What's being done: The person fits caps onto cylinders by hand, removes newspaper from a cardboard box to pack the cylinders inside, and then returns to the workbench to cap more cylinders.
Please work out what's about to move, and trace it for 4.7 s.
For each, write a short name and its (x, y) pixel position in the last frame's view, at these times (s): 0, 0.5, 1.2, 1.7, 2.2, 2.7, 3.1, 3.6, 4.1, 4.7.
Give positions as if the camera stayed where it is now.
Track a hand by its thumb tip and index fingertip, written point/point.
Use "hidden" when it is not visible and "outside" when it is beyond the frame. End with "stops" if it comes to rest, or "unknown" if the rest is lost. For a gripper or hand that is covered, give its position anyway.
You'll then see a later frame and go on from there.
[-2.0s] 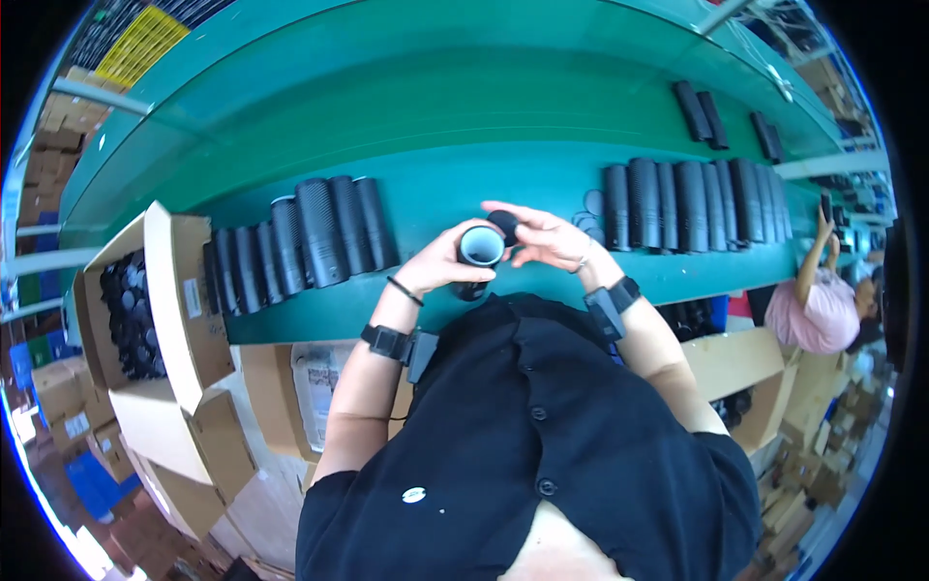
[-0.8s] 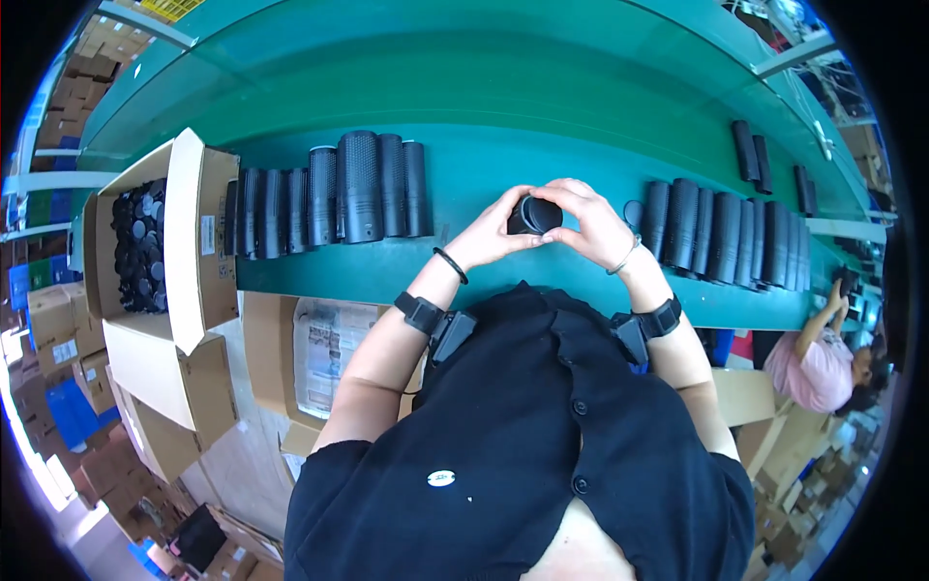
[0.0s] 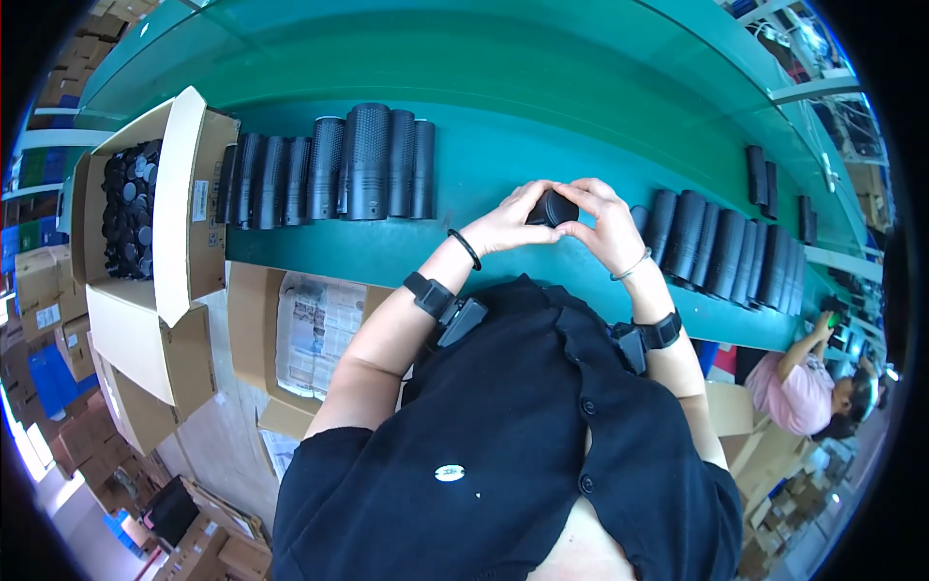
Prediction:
black plastic cylinder: (544, 212) (544, 216) (517, 220) (508, 211) (501, 202) (701, 115) (714, 141) hidden hidden hidden
round black cap: (559, 206) (556, 210) (517, 213) (506, 199) (463, 175) (711, 97) (721, 124) hidden hidden hidden
left hand: (559, 238)/(559, 191) (559, 226)/(556, 194) (534, 233)/(528, 179) (528, 221)/(519, 171) (457, 157)/(494, 152) (432, 263)/(437, 260) (447, 323)/(451, 318) (388, 396)/(391, 390) (348, 445)/(351, 442) (330, 398)/(329, 400)
right hand: (562, 233)/(559, 187) (555, 234)/(552, 192) (525, 207)/(513, 196) (524, 189)/(507, 185) (519, 248)/(514, 194) (686, 128)/(705, 138) (717, 153)/(719, 154) (473, 301)/(463, 287) (378, 370)/(373, 361) (416, 303)/(416, 298)

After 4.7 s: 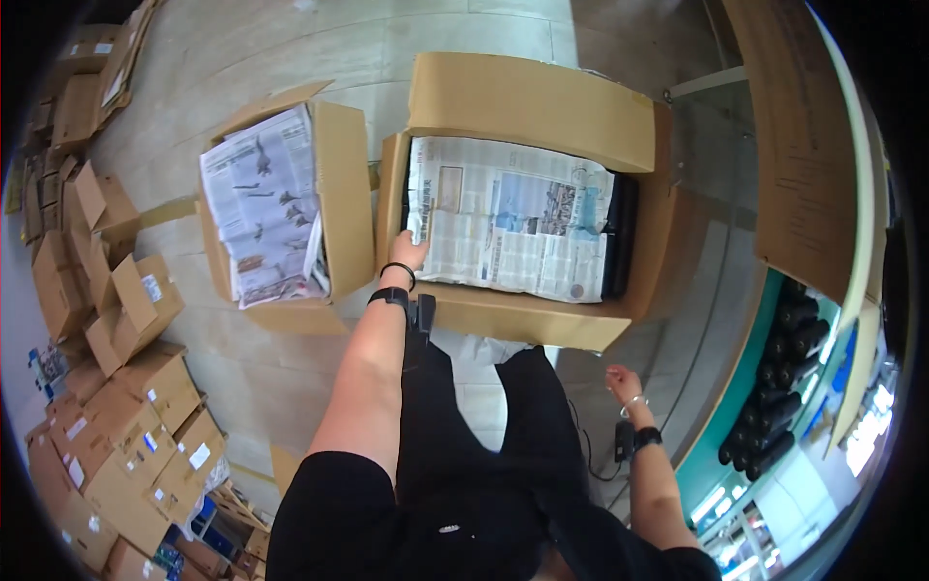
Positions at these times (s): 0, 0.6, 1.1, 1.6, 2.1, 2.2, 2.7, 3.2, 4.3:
newspaper sheet: (508, 218) (528, 222) (296, 201) (281, 201) (266, 199) stops
left hand: (425, 241)/(413, 232) (491, 235)/(488, 225) (243, 259)/(248, 262) (274, 272)/(283, 278) (393, 274)/(393, 253) (429, 249)/(429, 229) (445, 159)/(420, 158) (438, 161)/(428, 157) (491, 164)/(463, 157)
right hand: (606, 378)/(606, 371) (534, 377)/(536, 370) (455, 303)/(466, 281) (473, 331)/(480, 325) (543, 298)/(545, 293) (556, 282)/(558, 276) (585, 195)/(606, 189) (556, 187)/(577, 175) (537, 179)/(552, 172)

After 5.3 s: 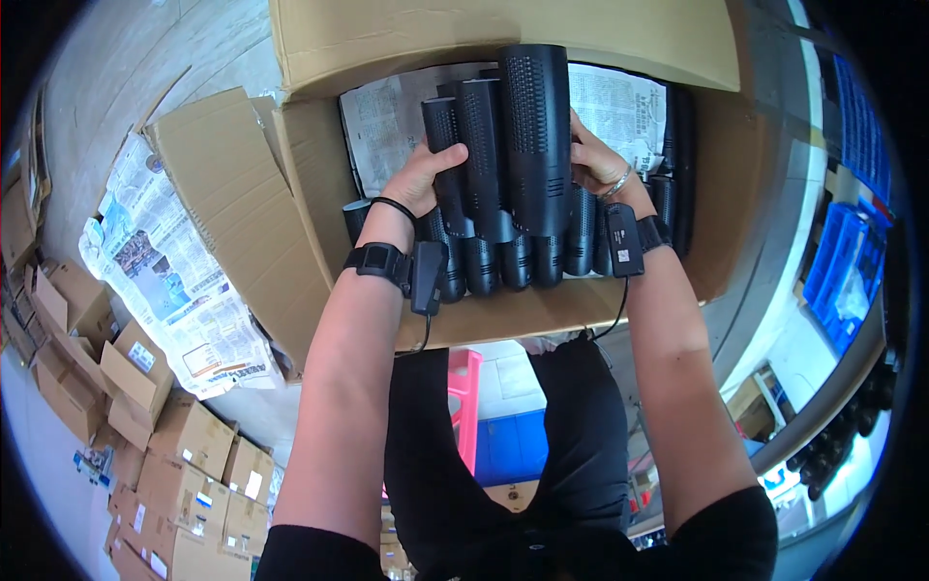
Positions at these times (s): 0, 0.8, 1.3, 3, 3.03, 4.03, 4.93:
bunch of black plastic cylinders: (501, 148) (556, 436) (693, 571) (783, 453) (783, 452) (786, 441) hidden
left hand: (468, 150)/(469, 126) (513, 467)/(494, 336) outside/(703, 531) (794, 468)/(823, 446) (794, 470)/(824, 448) unknown
right hand: (566, 149)/(547, 97) (623, 463)/(609, 321) outside/(735, 509) (763, 462)/(758, 452) (761, 459)/(757, 451) (777, 465)/(787, 460) unknown

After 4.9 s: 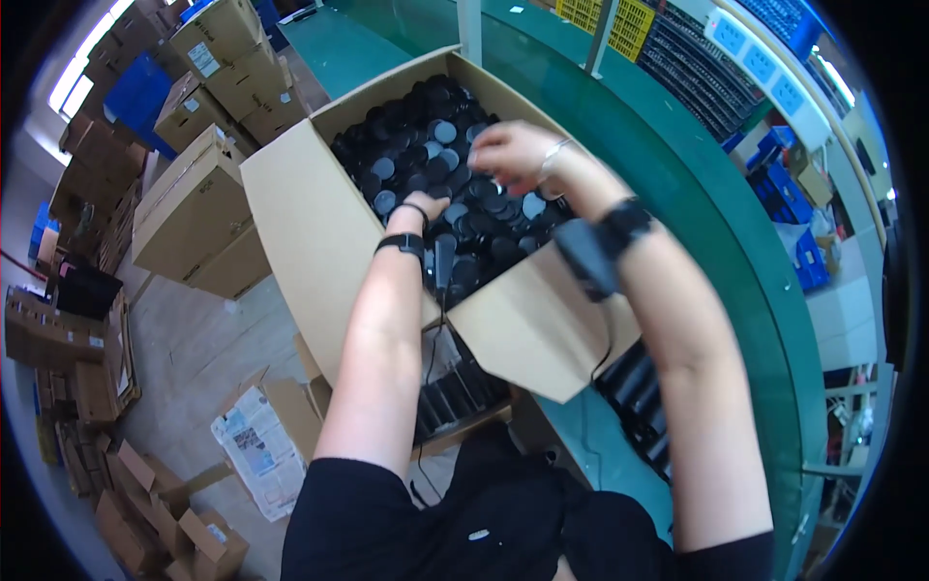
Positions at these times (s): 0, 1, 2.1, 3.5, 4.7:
handful of round black caps: hidden (461, 223) (523, 147) (662, 523) (655, 511)
left hand: (450, 204)/(426, 206) (460, 198)/(440, 215) (536, 127)/(521, 130) (670, 530)/(670, 518) (658, 524)/(681, 501)
right hand: (472, 169)/(477, 160) (462, 253)/(478, 214) (513, 202)/(543, 119) (648, 529)/(676, 530) (646, 517)/(674, 512)

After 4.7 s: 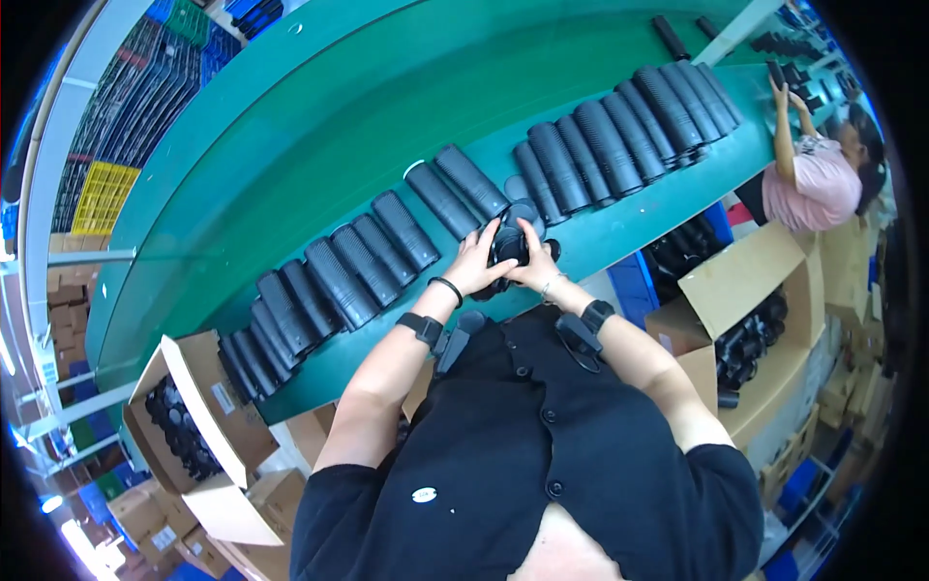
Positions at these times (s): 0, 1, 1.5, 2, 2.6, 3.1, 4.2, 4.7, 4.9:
handful of round black caps: (509, 250) (503, 260) (501, 263) stops
left hand: (512, 266)/(495, 219) (470, 277)/(462, 243) (467, 303)/(453, 293) (543, 420)/(535, 423) (596, 469)/(594, 472) (542, 449)/(539, 448) (529, 435)/(523, 433) (529, 442)/(521, 439) (530, 444)/(523, 440)
right hand: (504, 275)/(523, 219) (522, 274)/(536, 208) (541, 268)/(545, 220) (591, 358)/(581, 351) (569, 344)/(563, 338) (505, 319)/(506, 316) (425, 214)/(423, 224) (507, 306)/(493, 296) (504, 309)/(492, 304)

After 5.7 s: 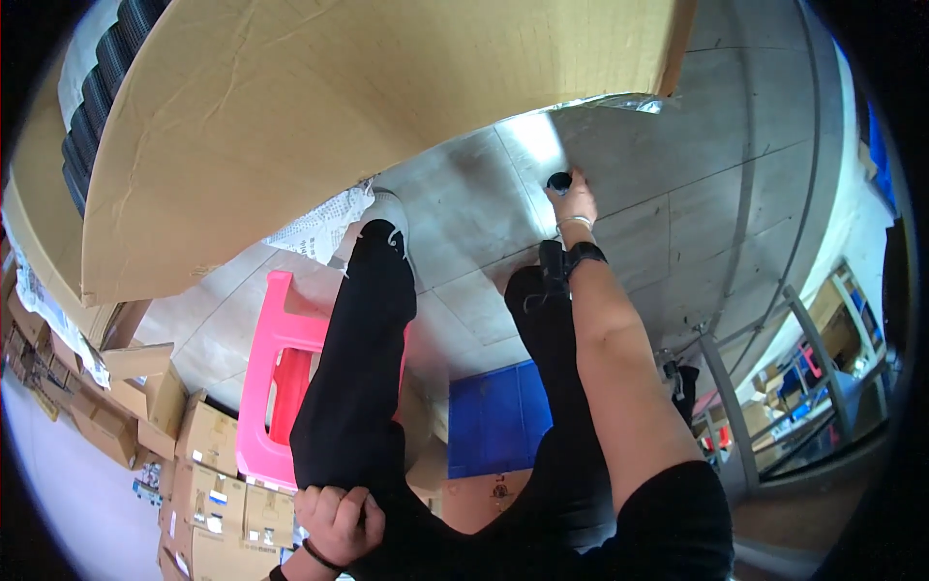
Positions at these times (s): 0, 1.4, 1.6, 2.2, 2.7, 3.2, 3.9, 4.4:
right hand: (547, 191)/(574, 169) (781, 574)/(801, 559) (803, 545)/(820, 528) unknown

